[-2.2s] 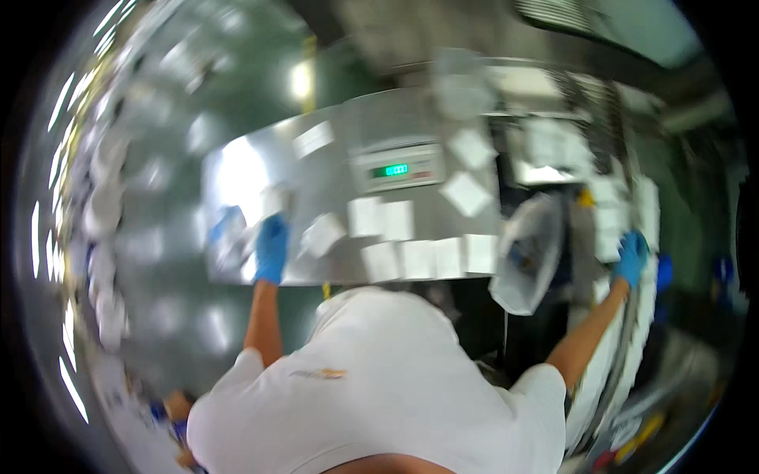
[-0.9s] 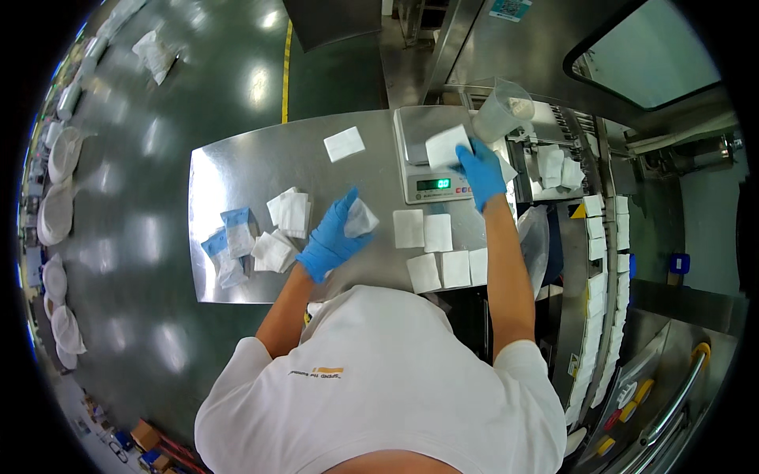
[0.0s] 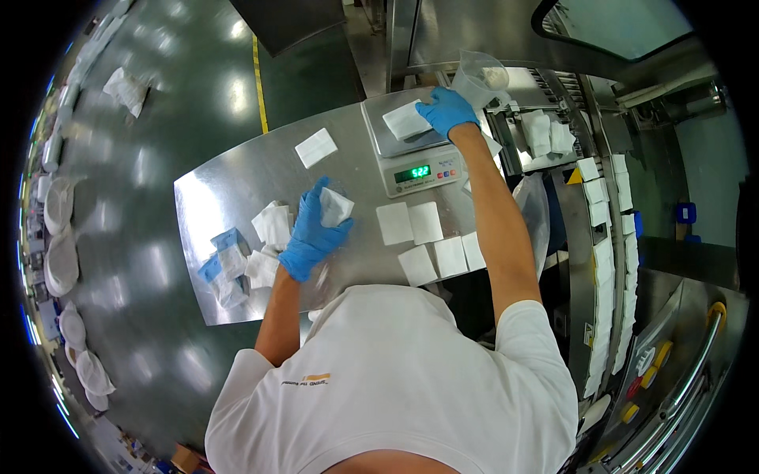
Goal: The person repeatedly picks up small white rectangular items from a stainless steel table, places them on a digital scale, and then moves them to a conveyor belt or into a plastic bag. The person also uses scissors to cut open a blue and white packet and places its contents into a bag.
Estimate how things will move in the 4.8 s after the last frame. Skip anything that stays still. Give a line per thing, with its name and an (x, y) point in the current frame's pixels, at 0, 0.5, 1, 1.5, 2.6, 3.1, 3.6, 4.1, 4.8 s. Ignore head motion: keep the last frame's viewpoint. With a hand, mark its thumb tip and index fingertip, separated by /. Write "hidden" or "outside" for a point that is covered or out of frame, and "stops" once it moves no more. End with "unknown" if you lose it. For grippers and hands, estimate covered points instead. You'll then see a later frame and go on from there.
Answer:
white folded tissue stack: (406, 121) (402, 123) (472, 221) (475, 261) (453, 207) (460, 205) (454, 210) stops
white folded tissue stack: (336, 207) (353, 159) (413, 119) (408, 119) (343, 247) (361, 237) stops
white folded tissue stack: (274, 224) (274, 224) (274, 224) (274, 224) (274, 224) (274, 224) (274, 224) (295, 224) (405, 121)
white folded tissue stack: hidden hidden hidden hidden hidden hidden hidden (285, 223) (317, 225)
left hand: (347, 221)/(324, 179) (364, 173)/(343, 128) (410, 135)/(404, 89) (406, 113)/(393, 73) (349, 237)/(351, 225) (361, 233)/(366, 225) (319, 240)/(301, 222) (312, 242)/(277, 218) (327, 241)/(309, 215)
right hand: (417, 105)/(434, 95) (409, 120)/(431, 113) (480, 222)/(486, 212) (488, 260)/(485, 250) (456, 220)/(470, 205) (464, 220)/(474, 204) (388, 211)/(386, 191) (304, 214)/(309, 202) (429, 136)/(436, 123)

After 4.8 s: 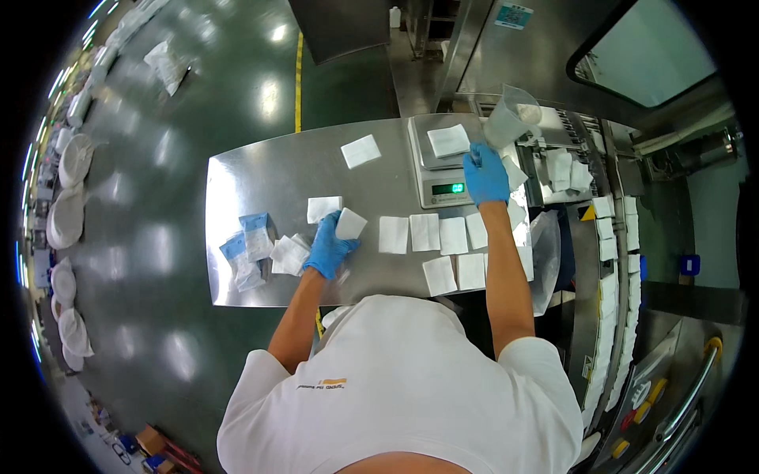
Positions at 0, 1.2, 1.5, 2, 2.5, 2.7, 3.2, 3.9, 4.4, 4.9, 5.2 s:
white folded tissue stack: (448, 141) (455, 155) (418, 271) (400, 285) stops
white folded tissue stack: (350, 224) (419, 126) (454, 131) (450, 133) (450, 134) (450, 132) (501, 190) (513, 194) (448, 132) (444, 133) (444, 141)
left hand: (356, 241)/(343, 213) (420, 129)/(421, 123) (454, 136)/(443, 121) (446, 126)/(425, 108) (455, 132)/(432, 109) (453, 140)/(432, 120) (497, 198)/(498, 180) (507, 195)/(508, 181) (449, 132)/(438, 109) (454, 129)/(436, 104) (450, 142)/(436, 126)
right hand: (469, 157)/(475, 148) (446, 171)/(457, 163) (421, 267)/(424, 256) (406, 275)/(405, 271) (407, 274)/(404, 267) (409, 276)/(404, 263) (496, 207)/(502, 189) (520, 206)/(522, 194) (529, 231)/(532, 219) (543, 247)/(548, 238) (532, 247)/(535, 237)

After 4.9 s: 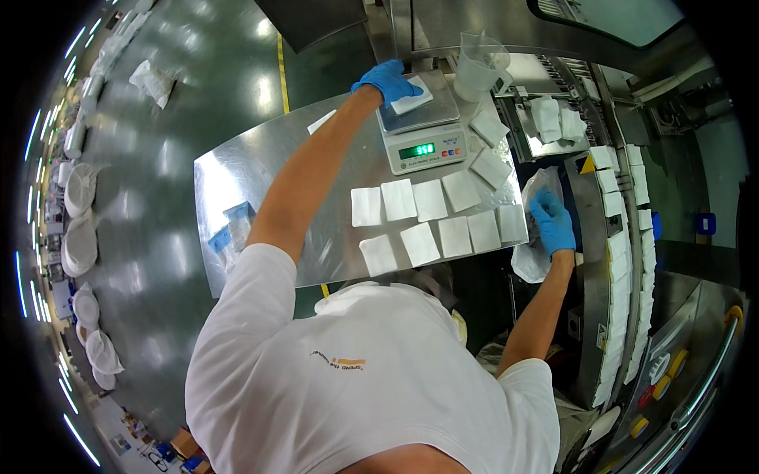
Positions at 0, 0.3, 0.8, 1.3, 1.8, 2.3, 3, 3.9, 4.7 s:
white folded tissue stack: (412, 96) (410, 103) (363, 161) stops
white folded tissue stack: (293, 181) (293, 181) (293, 181) (301, 199) (428, 169) (435, 147) (425, 107) (425, 106) (473, 121)
left hand: (420, 90)/(400, 68) (418, 104)/(404, 90) (359, 158)/(344, 154) (299, 196)/(294, 181) (414, 172)/(417, 154) (421, 148)/(416, 121) (402, 111)/(395, 101) (397, 101)/(386, 95) (467, 126)/(464, 118)
right hand: (535, 205)/(541, 194) (521, 206)/(526, 195) (496, 204)/(500, 192) (479, 212)/(485, 199) (445, 163)/(420, 171) (448, 160)/(443, 145) (441, 105)/(440, 105) (453, 94)/(459, 98) (482, 130)/(485, 120)

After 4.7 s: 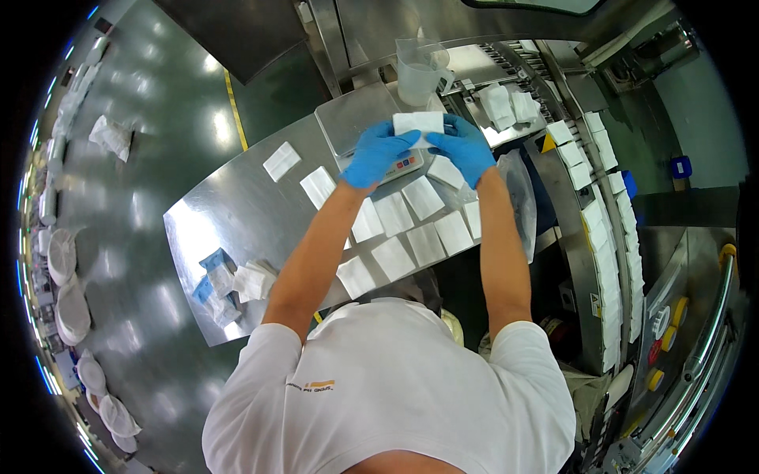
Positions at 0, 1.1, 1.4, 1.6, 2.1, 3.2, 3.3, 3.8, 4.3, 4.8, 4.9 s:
white folded tissue stack: (419, 127) (362, 98) (362, 114) (361, 115) (364, 113) hidden hidden hidden hidden hidden hidden
white folded tissue stack: (254, 281) (254, 281) (254, 281) (254, 281) (254, 281) (254, 281) (254, 281) (254, 281) (263, 276) (283, 272) (287, 265)
left hand: (413, 133)/(410, 126) (356, 102)/(347, 99) (352, 112)/(333, 96) (357, 113)/(345, 82) (362, 124)/(358, 88) (373, 182)/(368, 169) (318, 213)/(312, 202) (250, 293)/(230, 288) (278, 289)/(238, 267) (285, 290)/(271, 280) (284, 290)/(271, 281)
right hand: (429, 134)/(431, 122) (457, 110)/(451, 100) (481, 145)/(488, 140) (490, 156)/(496, 156) (489, 184)/(493, 182) (588, 162)/(591, 171) (594, 163)/(594, 167) (427, 185)/(421, 176) (263, 268)/(271, 255) (287, 265)/(290, 259) (290, 253)/(294, 246)

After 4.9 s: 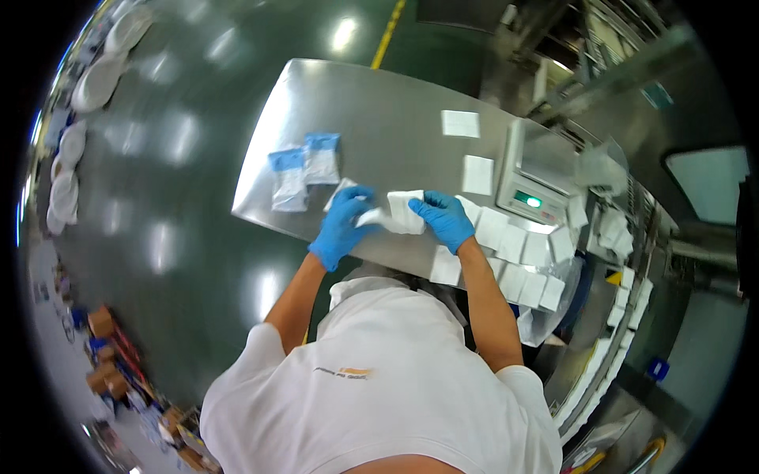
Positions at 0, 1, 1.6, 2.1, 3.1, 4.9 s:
white folded tissue stack: (406, 211) (538, 153) (532, 156) (570, 206) (601, 245) hidden
white folded tissue stack: (371, 218) (467, 185) (466, 179) (558, 214) (532, 203) hidden
left hand: (376, 227)/(371, 210) (459, 177)/(462, 167) (466, 177)/(470, 166) (560, 216)/(561, 204) (536, 202)/(539, 193) (459, 251)/(462, 239)
right hand: (415, 203)/(417, 199) (556, 149)/(566, 143) (534, 157)/(550, 152) (567, 223)/(566, 212) (606, 257)/(604, 250) (394, 403)/(390, 401)

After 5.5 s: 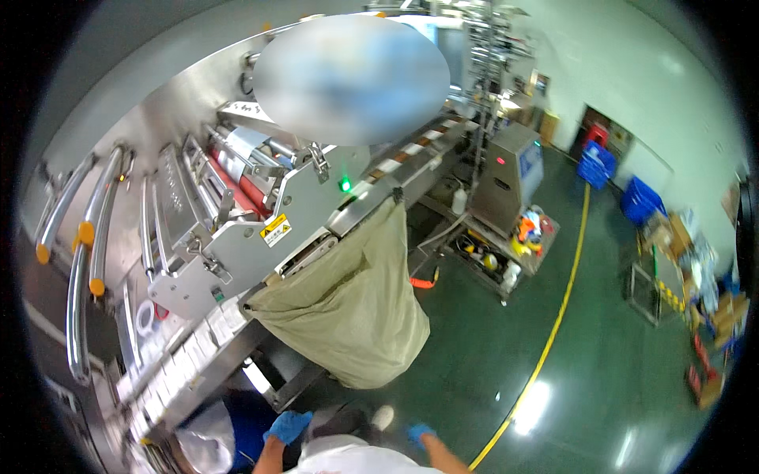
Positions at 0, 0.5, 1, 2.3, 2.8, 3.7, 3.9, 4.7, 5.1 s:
left hand: (312, 423)/(309, 420) (505, 298)/(497, 298) (582, 219)/(579, 224) (550, 110)/(549, 115) (546, 102)/(546, 105) (543, 99)/(544, 102) (542, 99)/(544, 102) (550, 107)/(552, 109) (556, 113)/(556, 115)
right hand: (407, 431)/(410, 429) (525, 307)/(522, 312) (606, 267)/(604, 267) (556, 99)/(555, 100) (535, 88)/(533, 87) (530, 87)/(529, 87) (530, 86)/(529, 87) (542, 100)/(542, 103) (566, 117)/(565, 120)

